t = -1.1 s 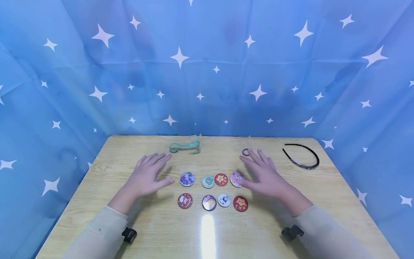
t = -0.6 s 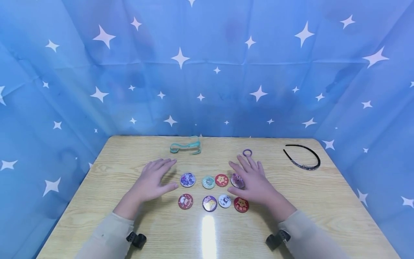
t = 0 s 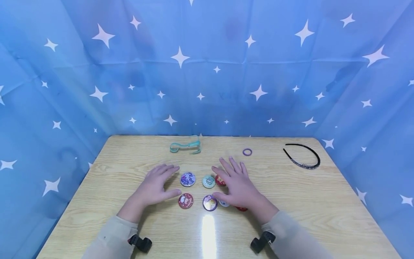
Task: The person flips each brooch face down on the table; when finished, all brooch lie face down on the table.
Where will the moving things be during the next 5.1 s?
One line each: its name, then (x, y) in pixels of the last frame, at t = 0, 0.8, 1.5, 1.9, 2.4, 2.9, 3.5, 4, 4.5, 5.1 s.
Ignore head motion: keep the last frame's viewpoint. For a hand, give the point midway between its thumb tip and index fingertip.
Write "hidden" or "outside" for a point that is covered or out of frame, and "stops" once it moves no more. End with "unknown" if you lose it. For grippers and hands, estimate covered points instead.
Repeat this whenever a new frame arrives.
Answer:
right hand: (217, 181) (202, 183) (194, 178) (194, 178) (195, 179) (195, 178) stops

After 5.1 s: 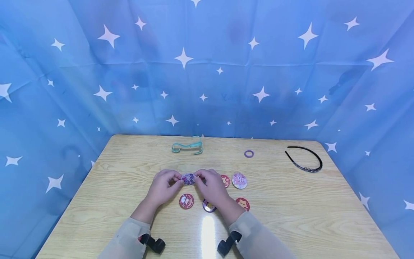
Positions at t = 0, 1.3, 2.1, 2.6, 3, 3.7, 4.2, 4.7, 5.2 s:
right hand: (199, 177) (198, 176) (197, 177) (196, 180) (196, 182) (196, 182) (198, 180) (203, 179) (213, 181)

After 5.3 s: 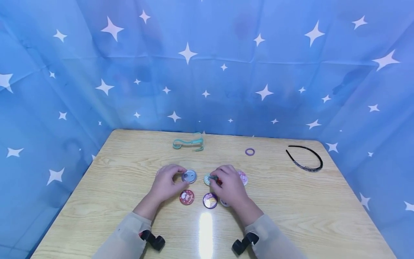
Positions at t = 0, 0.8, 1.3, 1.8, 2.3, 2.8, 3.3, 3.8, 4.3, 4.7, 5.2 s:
left hand: (192, 178) (209, 179) stops

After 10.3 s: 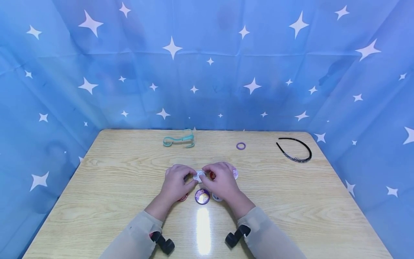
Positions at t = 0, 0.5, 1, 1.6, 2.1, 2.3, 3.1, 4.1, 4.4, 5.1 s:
left hand: (202, 178) (202, 177) (203, 177) (215, 175) stops
right hand: (207, 173) (214, 175) (224, 175) stops

